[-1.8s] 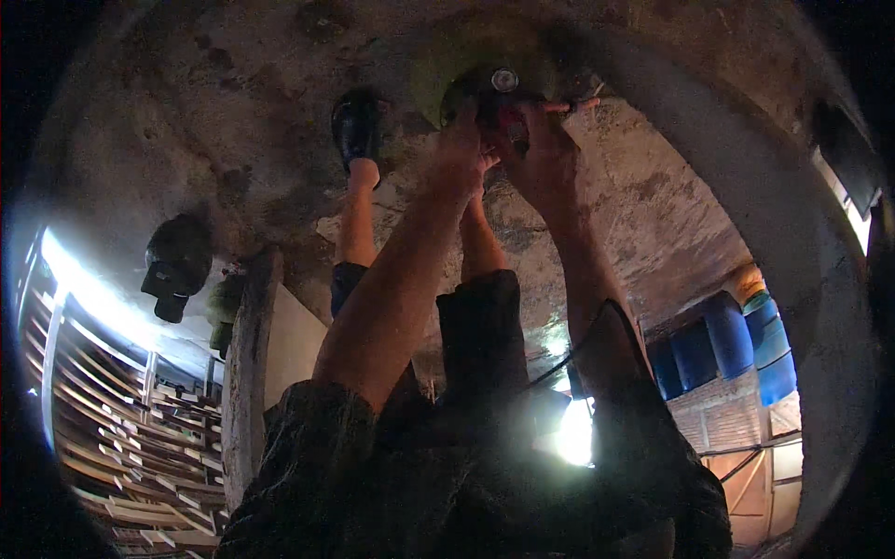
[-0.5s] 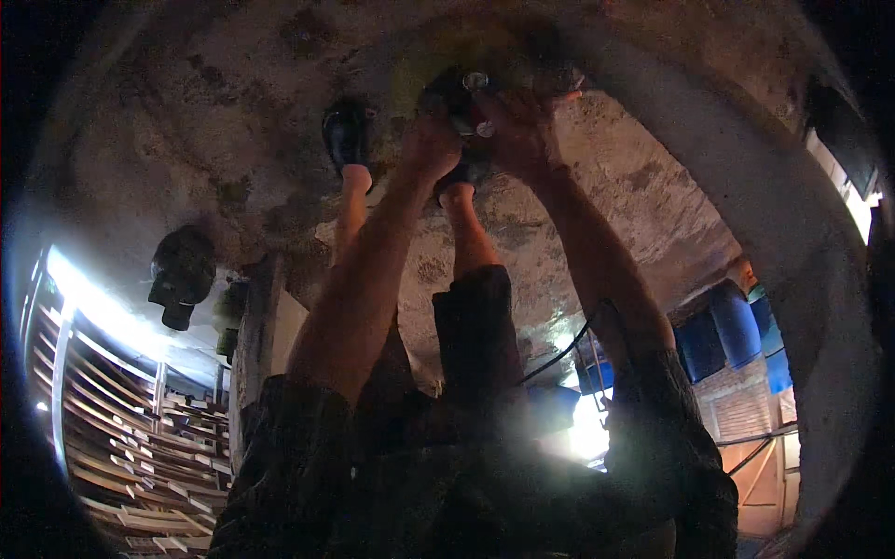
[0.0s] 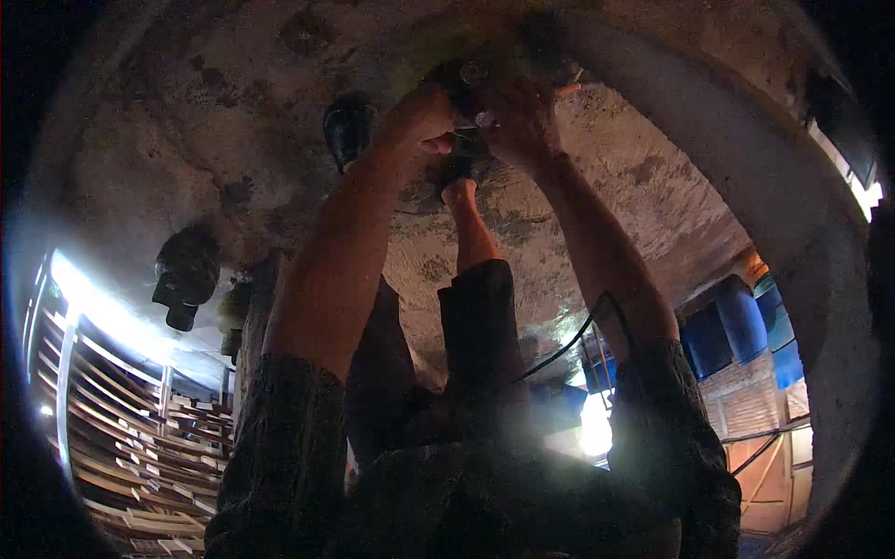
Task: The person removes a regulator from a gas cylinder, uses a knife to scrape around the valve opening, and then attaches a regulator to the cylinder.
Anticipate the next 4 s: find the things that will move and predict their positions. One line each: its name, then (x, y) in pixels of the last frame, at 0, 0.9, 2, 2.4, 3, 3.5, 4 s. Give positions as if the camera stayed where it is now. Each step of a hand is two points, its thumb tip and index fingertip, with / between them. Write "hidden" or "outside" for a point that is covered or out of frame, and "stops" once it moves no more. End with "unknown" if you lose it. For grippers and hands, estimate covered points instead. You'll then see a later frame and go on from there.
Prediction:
red gas regulator with gauge and orange hose: (477, 105) (491, 103) (471, 104) (494, 105) (501, 104) (493, 107) (490, 110)
left hand: (467, 114)/(467, 97) (461, 110)/(457, 96) (463, 107)/(457, 88) (465, 122)/(460, 96) (483, 131)/(480, 103) (484, 126)/(489, 88) (478, 130)/(481, 89)
right hand: (495, 119)/(487, 85) (479, 136)/(491, 95) (483, 132)/(483, 86) (488, 132)/(500, 83) (515, 117)/(499, 83) (509, 124)/(483, 91) (517, 120)/(492, 88)

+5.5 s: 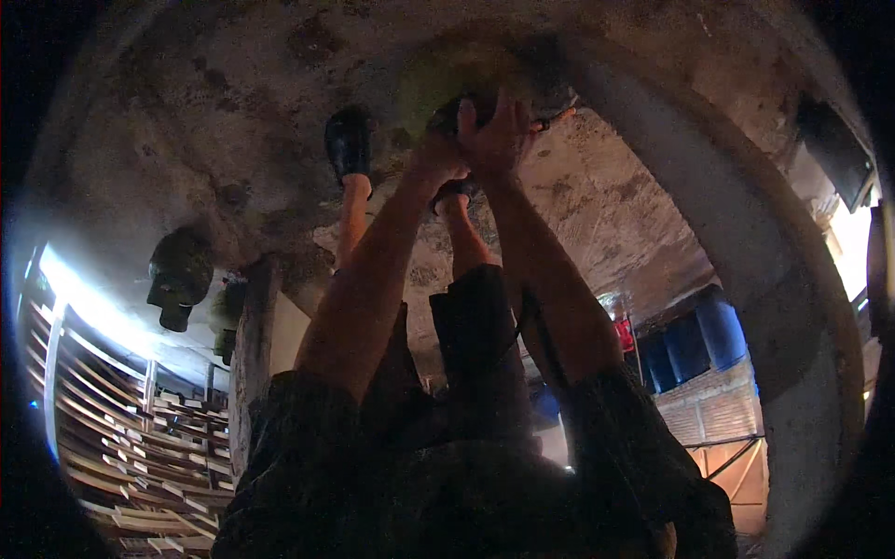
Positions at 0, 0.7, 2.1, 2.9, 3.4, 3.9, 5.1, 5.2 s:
red gas regulator with gauge and orange hose: (482, 123) (482, 126) (477, 140) (548, 162) (504, 228) (455, 173) (437, 157) (437, 157)
left hand: (460, 145)/(454, 137) (462, 139)/(454, 122) (447, 149)/(437, 130) (440, 160)/(437, 131) (461, 159)/(470, 124) (376, 262)/(367, 236) (262, 260)/(245, 244) (255, 256)/(241, 239)
right hand: (461, 105)/(501, 87) (464, 99)/(501, 76) (488, 139)/(490, 103) (521, 169)/(521, 135) (500, 234)/(500, 212) (441, 174)/(447, 156) (504, 239)/(515, 226) (508, 233)/(517, 222)

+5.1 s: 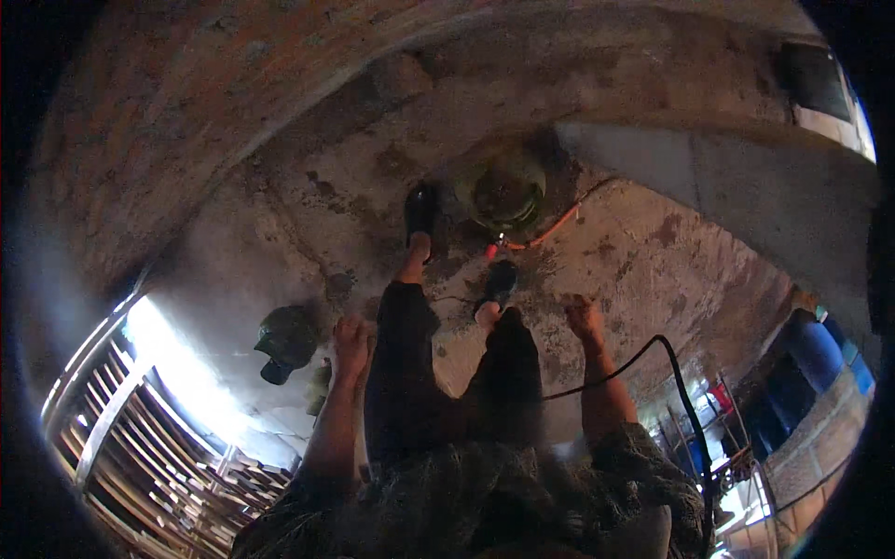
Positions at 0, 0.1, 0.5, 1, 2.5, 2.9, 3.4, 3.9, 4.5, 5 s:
long knife with dark wooden handle: hidden hidden hidden hidden hidden hidden hidden hidden (276, 458) (301, 384)
left hand: (361, 327)/(347, 316) (355, 319)/(344, 311) (334, 337)/(335, 336) (361, 397)/(369, 402) (325, 473)/(335, 468) (387, 476)/(400, 471) (423, 443)/(439, 429) (204, 340)/(190, 328) (318, 369)/(318, 347) (333, 365)/(328, 357)
right hand: (562, 305)/(570, 293) (563, 297)/(569, 287) (569, 134)/(573, 127) (560, 195)/(566, 187) (256, 211)/(265, 198) (238, 308)/(242, 298) (377, 544)/(382, 541) (416, 549)/(420, 546) (273, 461)/(278, 455) (299, 386)/(307, 384)

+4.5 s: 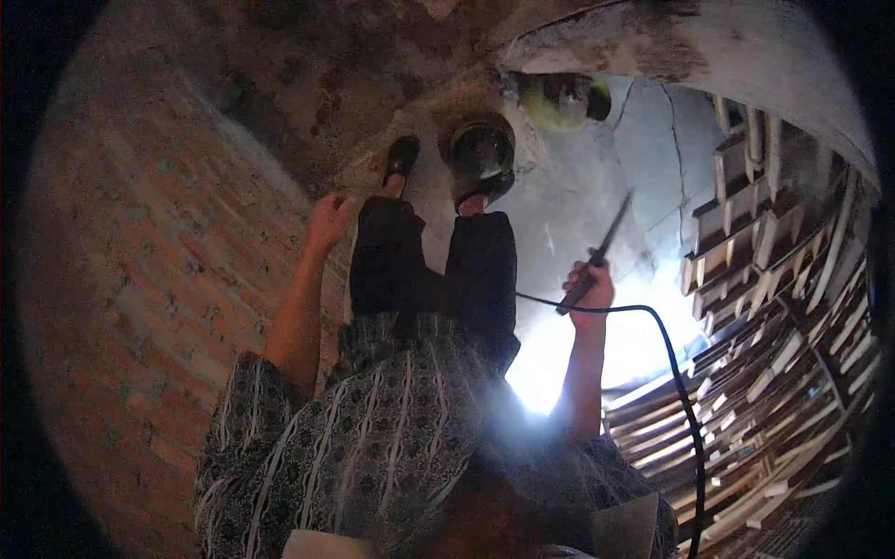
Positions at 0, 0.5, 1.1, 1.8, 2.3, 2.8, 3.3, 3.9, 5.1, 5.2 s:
long knife with dark wooden handle: (596, 259) (491, 202) (477, 196) (476, 190) (515, 187) (522, 167) (519, 160) (516, 160) (500, 196) (494, 199)
left hand: (362, 203)/(356, 204) (464, 161)/(470, 167) (471, 147)/(479, 157) (473, 150)/(480, 159) (476, 149)/(483, 157) (477, 148)/(485, 159) (477, 153)/(487, 163) (478, 158)/(484, 173) (475, 152)/(485, 165) (474, 153)/(484, 164)
right hand: (595, 266)/(595, 253) (487, 206)/(498, 193) (474, 198)/(481, 191) (471, 193)/(480, 185) (506, 177)/(504, 173) (510, 162)/(506, 162) (512, 156)/(510, 162) (509, 158)/(515, 165) (494, 193)/(495, 187) (491, 196)/(493, 190)

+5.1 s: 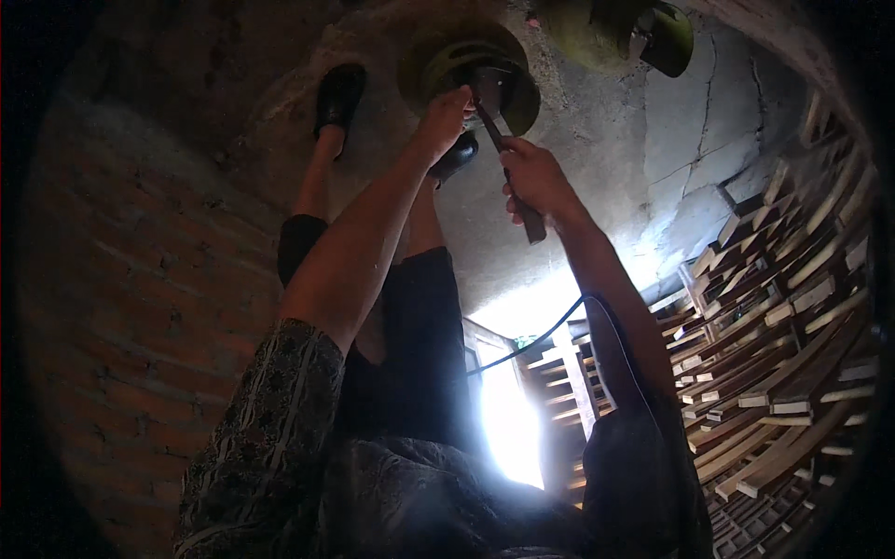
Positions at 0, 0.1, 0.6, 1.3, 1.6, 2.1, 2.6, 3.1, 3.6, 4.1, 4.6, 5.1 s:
long knife with dark wooden handle: (506, 161) (496, 165) (528, 139) (472, 163) (474, 164) (467, 173) (464, 164) (449, 174) (445, 161) (441, 169) (461, 138) (466, 141)
left hand: (462, 82)/(477, 102) (462, 83)/(476, 102) (464, 80)/(466, 92) (461, 91)/(463, 91) (457, 112)/(466, 92) (464, 113)/(464, 96) (459, 110)/(468, 89) (457, 106)/(463, 90) (438, 104)/(457, 85) (431, 108)/(461, 81) (440, 102)/(463, 87) (448, 112)/(457, 100)
right hand: (499, 158)/(494, 142) (493, 163)/(490, 146) (522, 129)/(512, 126) (467, 172)/(476, 151) (467, 170)/(479, 150) (465, 162)/(476, 137) (467, 127)/(456, 128) (462, 129)/(450, 138) (451, 128)/(440, 139) (456, 126)/(440, 129) (457, 114)/(448, 121) (466, 101)/(451, 111)

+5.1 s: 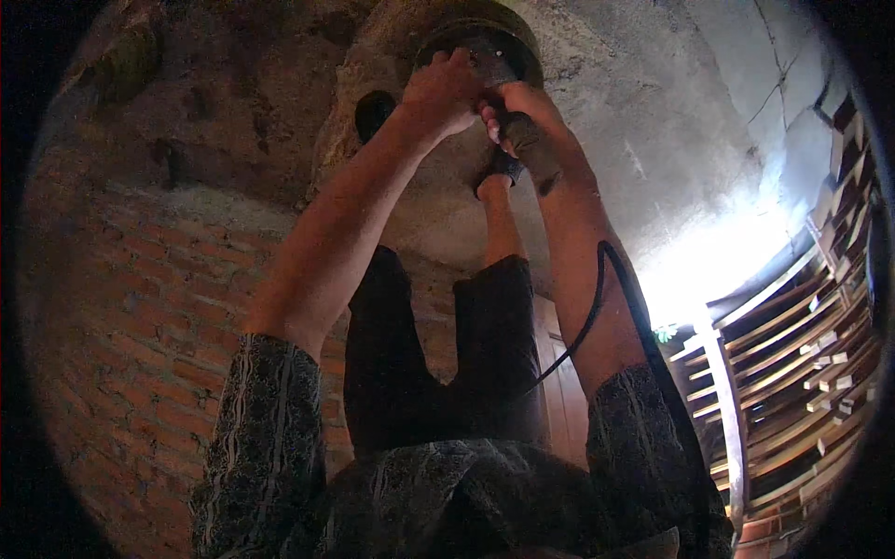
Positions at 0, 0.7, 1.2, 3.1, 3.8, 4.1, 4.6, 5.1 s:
long knife with dark wooden handle: (513, 129) (473, 171) (543, 144) (491, 165) (493, 167) (505, 147) (486, 173) (476, 176)
left hand: (477, 105)/(484, 90) (462, 89)/(481, 71) (494, 97)/(497, 75) (475, 98)/(479, 82) (462, 94)/(484, 72) (464, 95)/(476, 80) (468, 103)/(483, 78) (477, 103)/(480, 80)
right hand: (496, 87)/(484, 102) (480, 112)/(476, 112) (502, 95)/(493, 106) (487, 119)/(488, 125) (484, 114)/(481, 119) (481, 99)/(474, 111) (479, 109)/(478, 111) (467, 110)/(464, 113)

